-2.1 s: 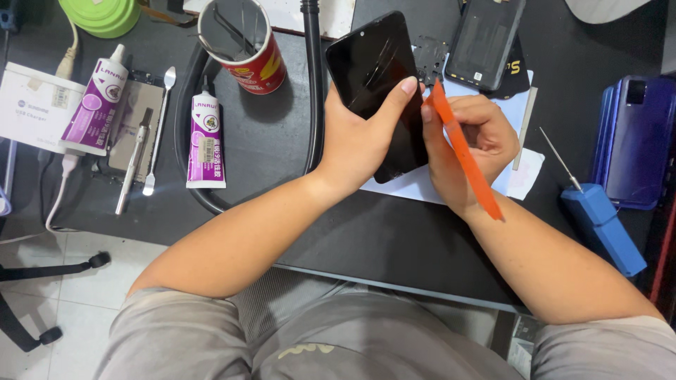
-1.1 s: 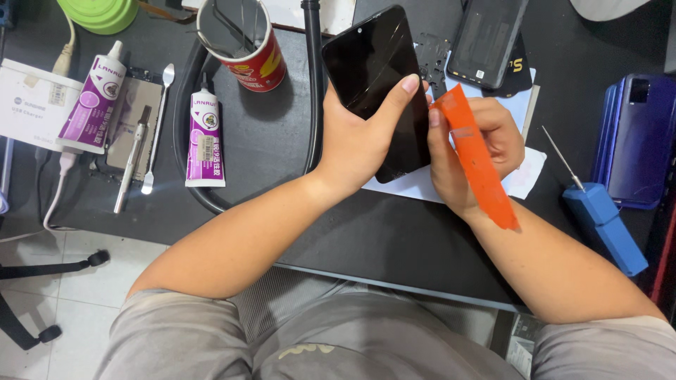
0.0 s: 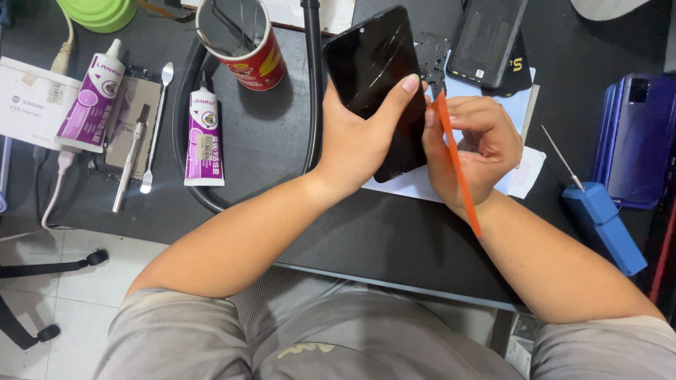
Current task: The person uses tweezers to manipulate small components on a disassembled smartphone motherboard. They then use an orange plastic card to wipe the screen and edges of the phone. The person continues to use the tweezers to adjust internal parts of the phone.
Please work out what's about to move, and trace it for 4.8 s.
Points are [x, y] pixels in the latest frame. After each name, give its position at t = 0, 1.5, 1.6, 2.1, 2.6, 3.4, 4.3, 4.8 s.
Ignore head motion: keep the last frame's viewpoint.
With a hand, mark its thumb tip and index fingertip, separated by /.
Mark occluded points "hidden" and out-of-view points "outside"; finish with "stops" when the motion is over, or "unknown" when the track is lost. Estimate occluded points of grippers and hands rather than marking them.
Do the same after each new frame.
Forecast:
black smartphone with open back: [382, 91] [371, 94] [365, 92] [356, 86] [357, 86] [417, 146] [410, 156] [410, 155]
orange plastic card: [457, 160] [550, 113] [551, 114] [548, 114] [559, 125] [606, 82] [590, 113] [526, 172]
left hand: [409, 84]/[399, 65] [385, 68]/[400, 71] [377, 61]/[394, 63] [356, 51]/[372, 36] [378, 73]/[390, 58] [399, 95]/[453, 127] [414, 98]/[455, 146] [416, 100]/[455, 139]
right hand: [430, 114]/[450, 121] [477, 111]/[460, 121] [479, 110]/[457, 117] [471, 115]/[469, 83] [467, 114]/[461, 98] [498, 96]/[518, 92] [474, 103]/[482, 101] [480, 110]/[484, 101]

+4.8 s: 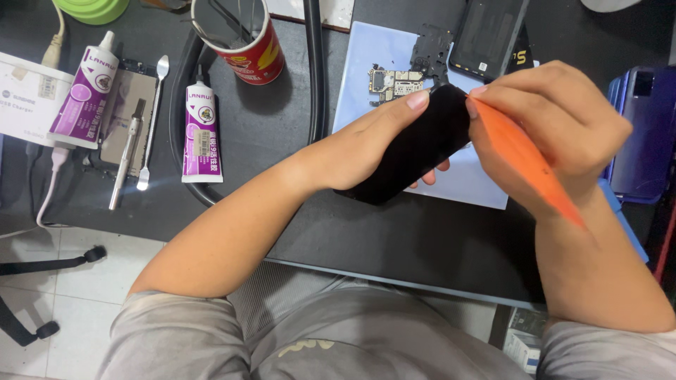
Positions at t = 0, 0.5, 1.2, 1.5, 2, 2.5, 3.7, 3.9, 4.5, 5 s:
black smartphone with open back: [412, 146] [410, 147] [410, 148] [414, 152] [413, 152] [412, 150] [398, 138] [399, 123] [409, 73] [370, 51]
orange plastic card: hidden hidden [562, 103] [594, 42] [589, 87] hidden outside outside outside outside
left hand: [419, 91]/[456, 130] [419, 89]/[454, 125] [420, 91]/[448, 138] [424, 95]/[451, 142] [425, 92]/[453, 142] [424, 88]/[454, 141] [414, 73]/[441, 122] [400, 51]/[444, 98] outside/[450, 27] [374, 28]/outside
right hand: [480, 101]/[485, 92] [467, 97]/[479, 94] [472, 98]/[483, 94] [471, 104]/[483, 91] [472, 100]/[483, 93] [473, 88]/[485, 93] [459, 82]/[468, 77] [495, 70]/[479, 64] [493, 50]/[498, 33] [483, 75]/[521, 20]

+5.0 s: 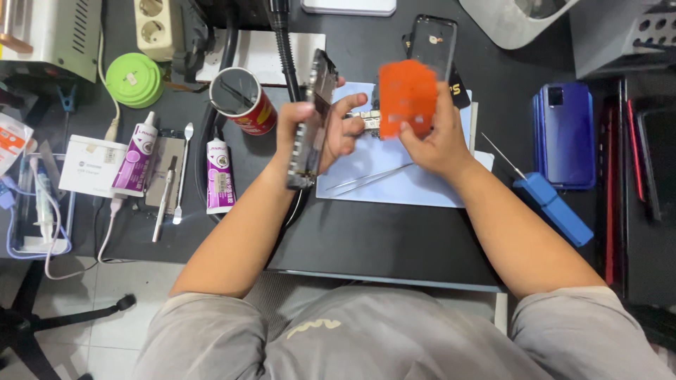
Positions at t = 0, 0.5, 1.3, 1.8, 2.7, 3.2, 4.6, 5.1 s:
black smartphone with open back: [313, 119] [316, 103] [295, 100] [317, 94] [366, 143] [335, 119] [351, 146] [351, 151]
orange plastic card: [407, 99] [376, 127] [384, 113] stops
long metal tweezers: [371, 178] [371, 178] [365, 131] [410, 96] [433, 85] [415, 65] [468, 88] [420, 147]
left hand: [309, 108]/[345, 78] [280, 81]/[342, 68] [257, 85]/[313, 64] [315, 92]/[317, 57] [350, 100]/[400, 118] [307, 83]/[369, 87] [333, 123]/[392, 114] [336, 125]/[393, 132]
right hand: [404, 122]/[419, 83] [386, 137]/[387, 99] [401, 132]/[398, 122] [393, 127]/[412, 116] [447, 86]/[432, 101] [433, 92]/[424, 75] [446, 102]/[490, 72] [406, 145]/[420, 138]

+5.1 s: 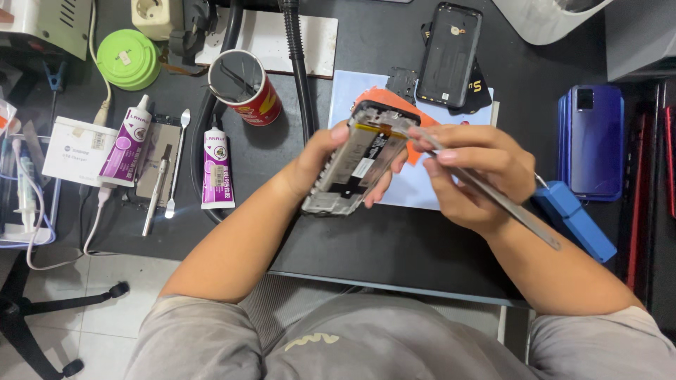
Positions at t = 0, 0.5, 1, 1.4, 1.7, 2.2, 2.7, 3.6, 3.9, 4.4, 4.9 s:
black smartphone with open back: [358, 159] [378, 139] [381, 117] [386, 145] [387, 141] [392, 125] [394, 127] [401, 136] stops
long metal tweezers: [486, 188] [487, 168] [485, 140] [484, 164] [488, 153] [472, 127] [476, 131] [465, 137] stops
left hand: [342, 128]/[410, 138] [372, 172]/[390, 92] [383, 163]/[369, 75] [376, 169]/[388, 111] [385, 174]/[386, 118] [398, 171]/[389, 127] [398, 172]/[393, 129] [403, 178]/[395, 138] [406, 182]/[395, 140] [405, 182]/[401, 150] [406, 183]/[399, 148]
right hand: [428, 156]/[449, 150] [431, 150]/[450, 141] [440, 131]/[456, 118] [420, 155]/[447, 144] [427, 146]/[450, 137] [433, 135]/[439, 123] [441, 129]/[445, 122] [440, 134]/[443, 135] [440, 140]/[444, 137] stops

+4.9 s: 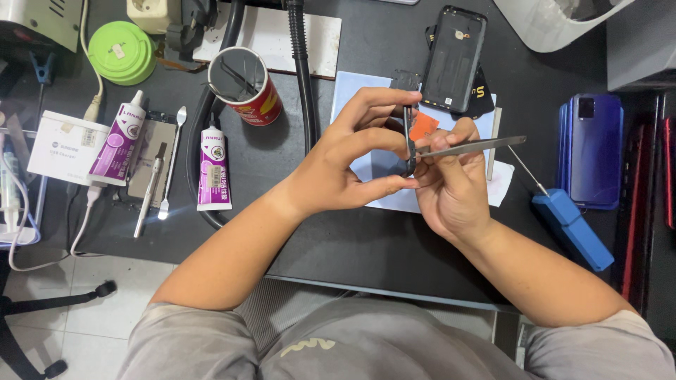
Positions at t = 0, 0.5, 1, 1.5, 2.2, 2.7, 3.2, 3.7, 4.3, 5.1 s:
black smartphone with open back: [409, 141] [408, 143] [404, 146] [409, 144] [410, 145] [407, 148] [406, 146] [409, 144] [411, 155] [413, 143]
orange plastic card: [423, 126] [423, 126] [423, 126] [423, 126] [423, 126] [423, 126] [414, 115] [470, 48] [411, 56] [363, 55]
long metal tweezers: [472, 147] [471, 141] [471, 150] [472, 148] [474, 148] [560, 110] [428, 93] [582, 68] [576, 88] [502, 134]
left hand: [412, 190]/[406, 154] [409, 192]/[399, 143] [407, 192]/[395, 139] [407, 191]/[404, 163] [409, 194]/[413, 160] [412, 191]/[395, 126] [410, 190]/[392, 123] [412, 189]/[397, 132] [412, 189]/[407, 99] [365, 117]/[334, 68]
right hand: [443, 145]/[451, 144] [441, 141]/[449, 142] [441, 145]/[448, 146] [442, 145]/[450, 147] [443, 145]/[452, 146] [483, 133]/[502, 116] [425, 134]/[444, 109] [500, 79]/[539, 86] [467, 137]/[506, 108] [401, 186]/[453, 137]

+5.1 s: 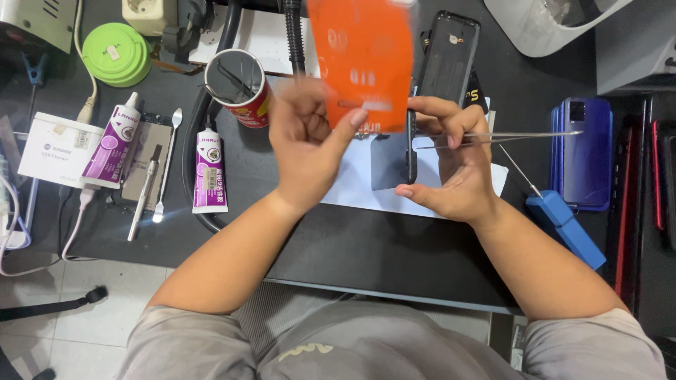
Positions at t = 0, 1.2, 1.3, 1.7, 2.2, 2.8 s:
black smartphone with open back: [411, 146] [366, 166] [363, 161] [362, 159] [357, 150] [372, 131]
orange plastic card: [362, 58] [383, 99] [372, 83] [375, 79] [373, 69] [451, 63]
long metal tweezers: [499, 137] [485, 84] [451, 84] [419, 118] [428, 56] [528, 54]
left hand: [363, 120]/[332, 71] [358, 100]/[380, 106] [347, 89]/[373, 91] [348, 86]/[375, 87] [364, 95]/[377, 92] [393, 150]/[378, 75]
right hand: [399, 189]/[451, 140] [457, 107]/[458, 104] [450, 98]/[449, 95] [412, 123]/[408, 107] [443, 89]/[439, 83] [457, 81]/[494, 90]

